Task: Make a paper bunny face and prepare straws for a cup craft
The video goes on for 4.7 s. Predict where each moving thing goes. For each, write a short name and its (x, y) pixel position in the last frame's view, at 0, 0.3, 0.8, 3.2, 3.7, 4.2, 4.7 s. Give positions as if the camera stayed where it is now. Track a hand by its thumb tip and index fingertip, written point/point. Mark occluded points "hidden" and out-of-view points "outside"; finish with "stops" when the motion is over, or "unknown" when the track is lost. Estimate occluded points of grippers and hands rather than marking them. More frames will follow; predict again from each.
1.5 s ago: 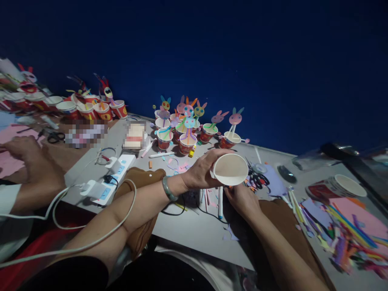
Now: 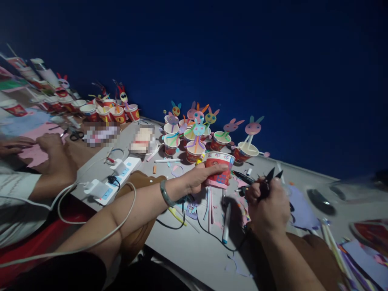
red paper cup: (219, 170) (217, 168) (221, 171) (218, 163) stops
black scissors: (266, 183) (249, 193) (230, 204) hidden hidden outside (260, 221)
left hand: (231, 165)/(225, 168) (220, 152)/(225, 165) (228, 162)/(227, 170) (221, 156)/(225, 166) (220, 156)/(225, 165) (222, 155)/(225, 165) (219, 150)/(224, 164)
right hand: (275, 172)/(261, 181) (252, 192)/(241, 191) (221, 200)/(222, 191) unknown

